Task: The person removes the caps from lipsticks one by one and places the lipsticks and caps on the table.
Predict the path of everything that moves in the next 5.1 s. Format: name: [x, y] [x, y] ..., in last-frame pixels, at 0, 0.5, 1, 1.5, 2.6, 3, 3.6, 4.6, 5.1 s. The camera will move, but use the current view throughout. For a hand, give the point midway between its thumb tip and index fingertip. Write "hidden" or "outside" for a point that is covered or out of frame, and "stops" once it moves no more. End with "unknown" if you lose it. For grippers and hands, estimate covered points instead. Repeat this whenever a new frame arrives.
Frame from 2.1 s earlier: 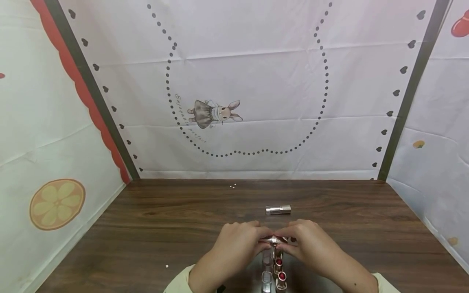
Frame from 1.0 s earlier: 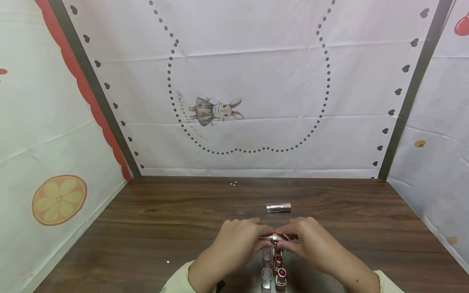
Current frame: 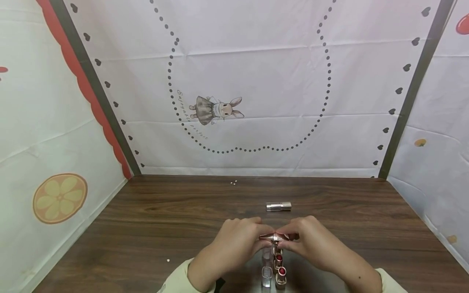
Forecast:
red lipstick in metallic tube: [281, 237] [282, 236] [285, 223] [285, 219] [281, 228] stops
clear plastic lipstick cap: [266, 237] [265, 236] [261, 220] [260, 212] [263, 221] stops
left hand: [265, 238] [264, 236] [255, 221] [254, 214] [255, 223] [254, 224] [255, 227] stops
right hand: [264, 240] [267, 237] [274, 226] [276, 222] [271, 232] [272, 231] [274, 232] [276, 205] [274, 207]

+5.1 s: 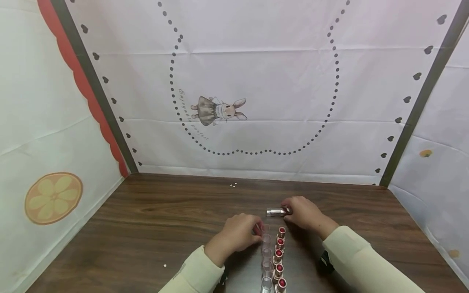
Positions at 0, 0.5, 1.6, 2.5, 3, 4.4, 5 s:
red lipstick in metallic tube: [281, 212] [282, 212] [287, 213] [280, 228] stops
clear plastic lipstick cap: [273, 212] [274, 210] [274, 210] [267, 226] stops
left hand: [253, 236] [252, 236] [260, 212] [263, 227] [263, 229] stops
right hand: [274, 212] [276, 213] [277, 216] [266, 228] stops

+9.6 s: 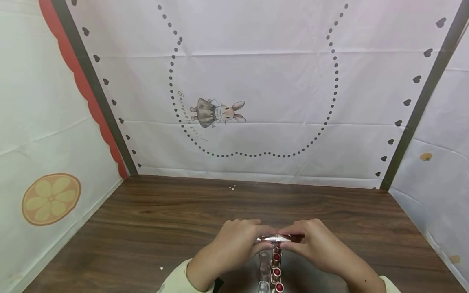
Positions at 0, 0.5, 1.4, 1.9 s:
red lipstick in metallic tube: [282, 238] [283, 239] [284, 236] [286, 229]
clear plastic lipstick cap: [267, 238] [266, 239] [264, 236] [263, 228]
left hand: [266, 239] [266, 240] [266, 236] [263, 228]
right hand: [266, 239] [267, 240] [270, 238] [274, 232]

